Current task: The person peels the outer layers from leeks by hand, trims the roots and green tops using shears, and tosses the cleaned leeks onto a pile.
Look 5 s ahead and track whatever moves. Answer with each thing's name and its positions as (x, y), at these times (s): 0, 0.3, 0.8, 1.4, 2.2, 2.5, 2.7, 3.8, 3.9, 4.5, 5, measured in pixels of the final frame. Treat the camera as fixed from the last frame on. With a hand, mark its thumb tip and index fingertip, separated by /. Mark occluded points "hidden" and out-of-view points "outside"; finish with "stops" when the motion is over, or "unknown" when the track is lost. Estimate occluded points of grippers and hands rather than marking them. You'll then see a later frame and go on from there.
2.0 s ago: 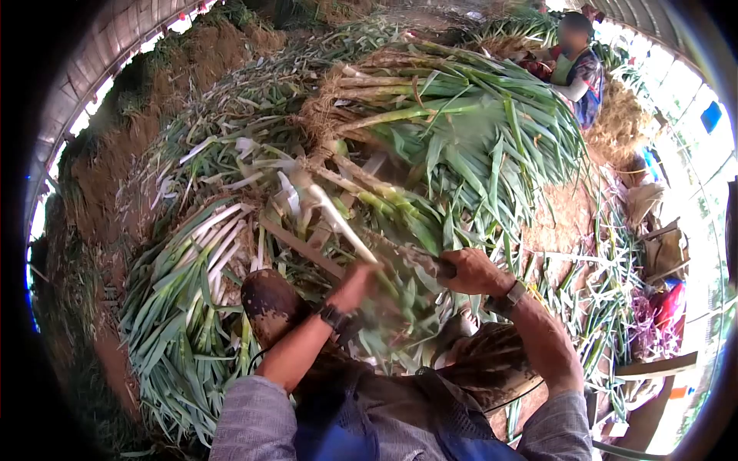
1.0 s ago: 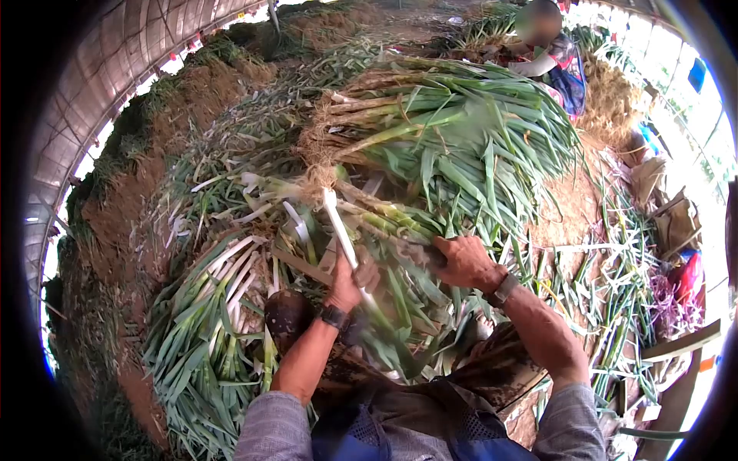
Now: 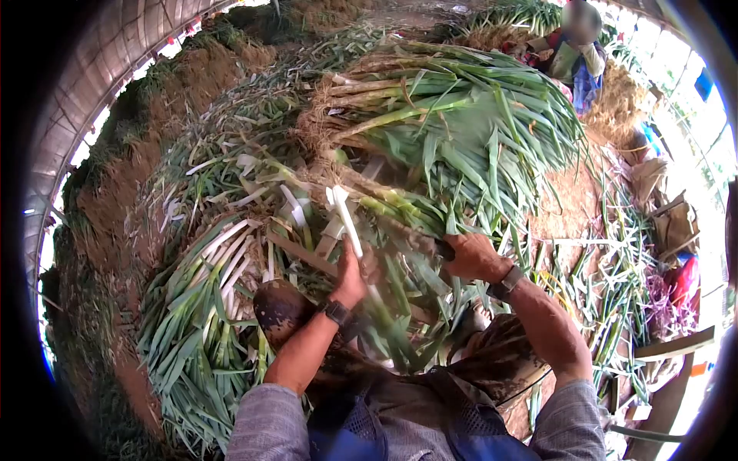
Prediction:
black-handled metal trimming tool: (420, 241) (413, 245) (435, 237) (451, 241) (464, 238) (468, 251) (454, 267) (438, 262) (436, 259) (432, 229) (431, 213)
leek with slender white stalk: (367, 274) (362, 275) (321, 246) hidden hidden hidden hidden hidden hidden hidden hidden
leek with long green leaves: (383, 210) (383, 210) (383, 210) (383, 210) (391, 210) (400, 224) (395, 233) (383, 240) (383, 238) (386, 223) (392, 221)
leek with thick stalk: (400, 203) (400, 203) (400, 203) (400, 203) (408, 203) (413, 224) stops
left hand: (344, 232)/(365, 246) (343, 236)/(361, 251) (276, 195)/(303, 202) (233, 199)/(237, 202) (379, 197)/(380, 198) (397, 218)/(400, 222) (391, 222)/(398, 228) (375, 224)/(369, 227) (379, 219)/(377, 227) (363, 185)/(371, 186) (380, 187)/(382, 189)
right hand: (446, 259)/(448, 247) (434, 257)/(442, 246) (461, 252)/(465, 246) (476, 258)/(476, 250) (486, 252)/(487, 245) (489, 267)/(489, 259) (477, 280)/(479, 271) (463, 277)/(466, 271) (460, 273)/(462, 267) (450, 248)/(455, 239) (444, 231)/(449, 217)

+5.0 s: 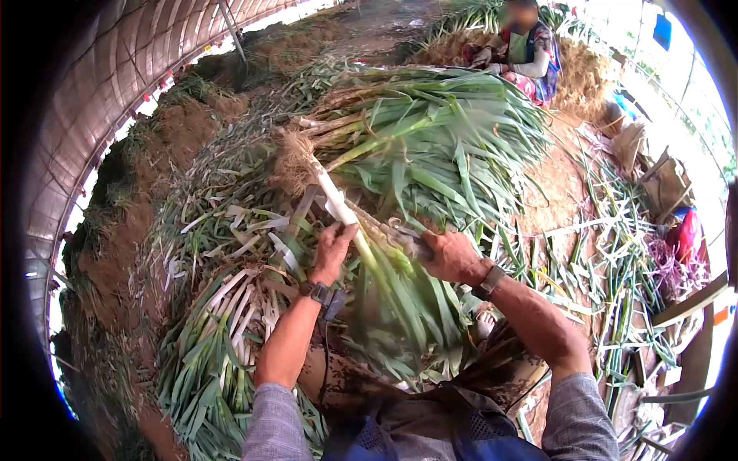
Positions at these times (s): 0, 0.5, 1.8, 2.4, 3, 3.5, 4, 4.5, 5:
black-handled metal trimming tool: (404, 239) (391, 222) (404, 253) (442, 262) (449, 270) (454, 266) (429, 252) (411, 238) (424, 260)
leek with long green leaves: (367, 254) (374, 252) (336, 264) (155, 255) hidden hidden hidden hidden hidden
left hand: (354, 222)/(357, 223) (374, 233)/(373, 230) (306, 218)/(311, 221) (148, 187)/(144, 190) (365, 242)/(364, 244) (378, 227)/(376, 227) (368, 225)/(375, 223) (389, 242)/(391, 239) (354, 230)/(361, 236)
right hand: (419, 253)/(422, 238) (412, 236)/(417, 228) (432, 265)/(432, 257) (474, 273)/(475, 270) (477, 277)/(475, 275) (472, 275)/(474, 267) (443, 261)/(453, 259) (425, 252)/(430, 242) (439, 269)/(448, 263)

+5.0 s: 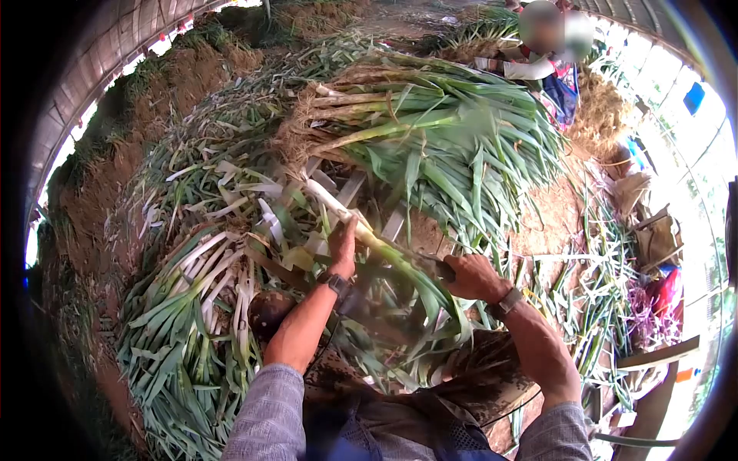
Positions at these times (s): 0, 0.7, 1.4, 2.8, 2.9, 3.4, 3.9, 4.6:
black-handled metal trimming tool: (424, 263) (417, 267) (420, 259) (412, 265) (413, 261) (424, 261) (436, 269) (435, 244)
leek with thick stalk: (381, 247) (361, 247) (379, 249) (368, 251) (371, 247) (375, 239) (380, 245) (415, 254)
left hand: (354, 215)/(358, 222) (326, 210)/(337, 220) (349, 215)/(354, 220) (346, 219)/(338, 224) (346, 219)/(342, 221) (323, 196)/(339, 195) (334, 192)/(339, 194) (374, 202)/(389, 204)
right hand: (439, 276)/(448, 271) (435, 281)/(439, 272) (436, 269)/(441, 267) (430, 278)/(436, 273) (432, 275)/(436, 269) (442, 279)/(447, 273) (461, 286)/(464, 280) (452, 263)/(456, 254)

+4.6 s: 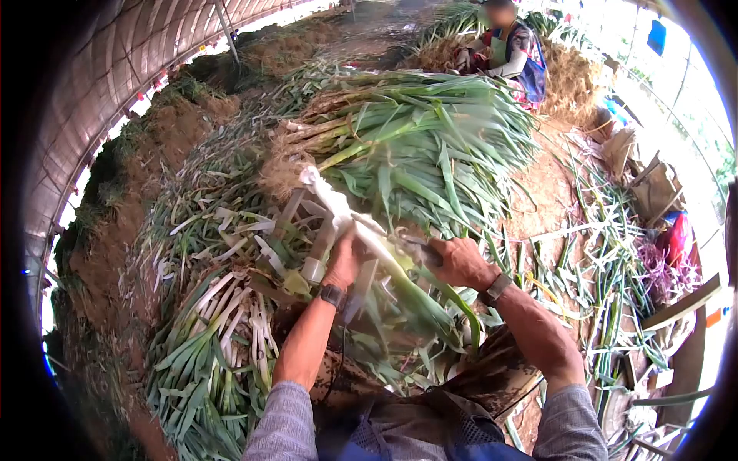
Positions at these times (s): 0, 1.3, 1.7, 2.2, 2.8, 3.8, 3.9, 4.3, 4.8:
black-handled metal trimming tool: (407, 244) (400, 243) (399, 245) (405, 257) (398, 253) (378, 240) (379, 238) (373, 239) (388, 250)
leek with thick stalk: (383, 256) (380, 266) (384, 269) (376, 271) (362, 271) (338, 274) (337, 272) (345, 264) (335, 267)
left hand: (347, 218)/(364, 217) (362, 233)/(363, 230) (370, 239)/(369, 235) (328, 220)/(341, 224) (301, 200)/(317, 202) (305, 195)/(324, 197) (303, 196)/(328, 198) (307, 197)/(323, 205) (298, 196)/(316, 207)
right hand: (427, 259)/(430, 250) (421, 254)/(424, 246) (425, 252)/(421, 250) (422, 266)/(428, 261) (422, 257)/(419, 259) (404, 250)/(404, 247) (403, 253)/(405, 243) (398, 243)/(403, 244) (409, 258)/(412, 250)

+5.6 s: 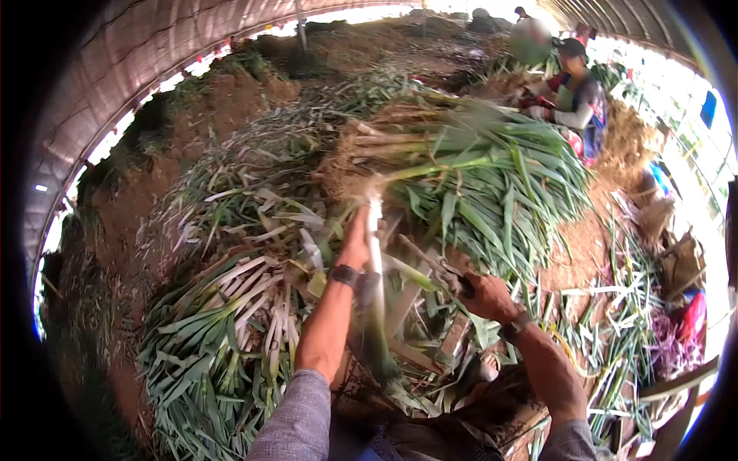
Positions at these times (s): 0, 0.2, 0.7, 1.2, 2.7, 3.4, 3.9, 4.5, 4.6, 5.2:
black-handled metal trimming tool: (444, 272) (441, 273) (436, 259) (440, 291) (445, 310) (493, 238) (519, 208) (509, 207) (509, 214) (515, 211)
leek with thick stalk: (376, 282) (382, 284) (409, 280) (432, 284) hidden hidden hidden hidden hidden hidden
bunch of unpeeled leeks: (450, 169) (450, 169) (450, 169) (450, 169) (450, 169) (450, 169) (443, 170) (438, 175) (436, 181) (442, 178)
left hand: (362, 199)/(375, 208) (378, 203)/(388, 209) (380, 207)/(389, 210) (311, 193)/(324, 198) (425, 306)/(427, 310) (413, 203)/(403, 179) (427, 138)/(419, 125) (428, 155)/(424, 148) (427, 154)/(423, 147) (431, 143)/(422, 141)
right hand: (460, 290)/(465, 280) (459, 291)/(463, 280) (432, 291)/(432, 284) (447, 326)/(439, 296) (458, 320)/(465, 311) (508, 262)/(515, 260) (531, 234)/(538, 230) (524, 233)/(528, 228) (523, 240)/(526, 232) (531, 239)/(533, 230)

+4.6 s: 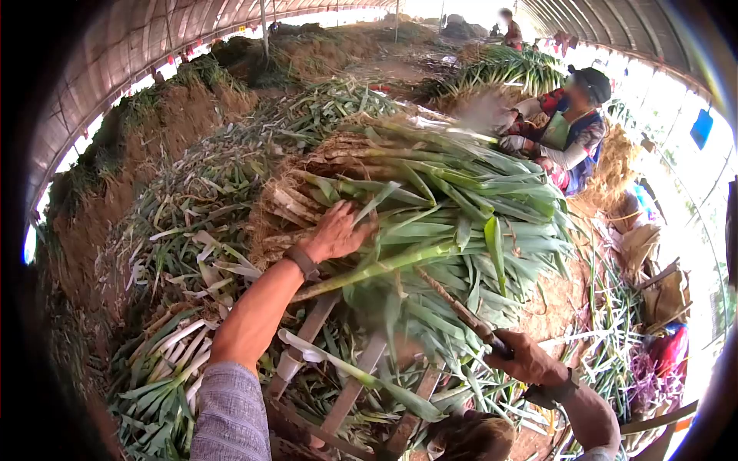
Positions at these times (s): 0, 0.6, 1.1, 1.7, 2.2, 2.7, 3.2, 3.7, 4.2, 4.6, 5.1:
black-handled metal trimming tool: (473, 320) (481, 321) (444, 342) (481, 274) (444, 257) (431, 261) (405, 245) (353, 212) (336, 218) (352, 257) (375, 203)
bunch of unpeeled leeks: (386, 240) (394, 236) (384, 265) (388, 272) (376, 293) (370, 299) (359, 319) (344, 333) (336, 333) (329, 346) (334, 345)
left hand: (369, 222)/(366, 208) (375, 204)/(365, 198) (342, 249)/(339, 241) (369, 197)/(349, 203) (352, 250)/(346, 243) (353, 253)/(350, 233) (346, 308)/(338, 292) (343, 311)/(336, 304) (328, 290)/(319, 291) (307, 350)/(306, 321) (306, 293)/(306, 278)
right hand: (487, 358)/(493, 345) (497, 362)/(502, 347) (470, 380)/(468, 357) (514, 306)/(517, 294) (484, 290)/(484, 270) (468, 287)/(470, 272) (445, 262)/(450, 251) (395, 217)/(398, 212) (356, 216)/(359, 211) (373, 259)/(372, 250) (398, 212)/(403, 202)

